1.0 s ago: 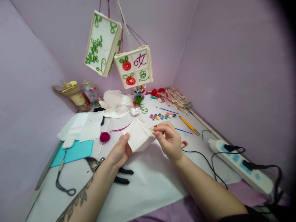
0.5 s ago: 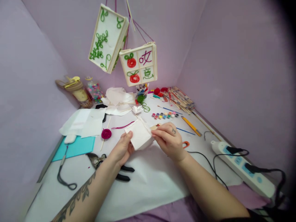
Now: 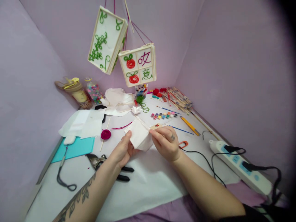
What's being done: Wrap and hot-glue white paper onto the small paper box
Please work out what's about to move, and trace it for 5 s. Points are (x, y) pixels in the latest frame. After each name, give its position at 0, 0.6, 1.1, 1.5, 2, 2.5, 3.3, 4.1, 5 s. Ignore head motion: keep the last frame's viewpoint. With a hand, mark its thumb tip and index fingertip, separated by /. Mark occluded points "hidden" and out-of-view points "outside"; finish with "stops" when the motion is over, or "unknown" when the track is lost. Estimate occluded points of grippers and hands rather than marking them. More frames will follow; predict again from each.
small white paper box with magenta loop: (140, 135) (145, 136) (143, 134) (141, 133) (139, 148) (137, 137) (138, 136) (138, 137) (137, 139)
left hand: (132, 130)/(138, 129) (134, 130)/(140, 129) (134, 129)/(138, 127) (131, 129)/(135, 127) (123, 144)/(131, 124) (118, 136)/(115, 117) (123, 131)/(125, 129) stops
right hand: (154, 135)/(147, 135) (156, 130)/(154, 131) (156, 133)/(155, 129) (161, 133)/(160, 131) (159, 136)/(155, 123) (154, 140)/(149, 126) (143, 124)/(143, 126) (140, 125)/(144, 127) (141, 124)/(140, 124)

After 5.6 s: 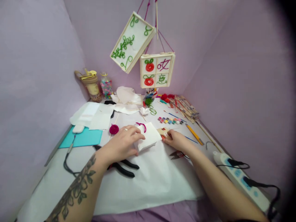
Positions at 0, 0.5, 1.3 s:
small white paper box with magenta loop: (147, 136) (144, 124) (142, 126)
beige hot glue gun: (165, 133) (162, 132) (175, 123)
left hand: (137, 150)/(142, 140) (139, 138)/(144, 132) (140, 131)/(140, 134)
right hand: (163, 140)/(167, 138) (160, 138)/(166, 138) (172, 133)/(172, 128)

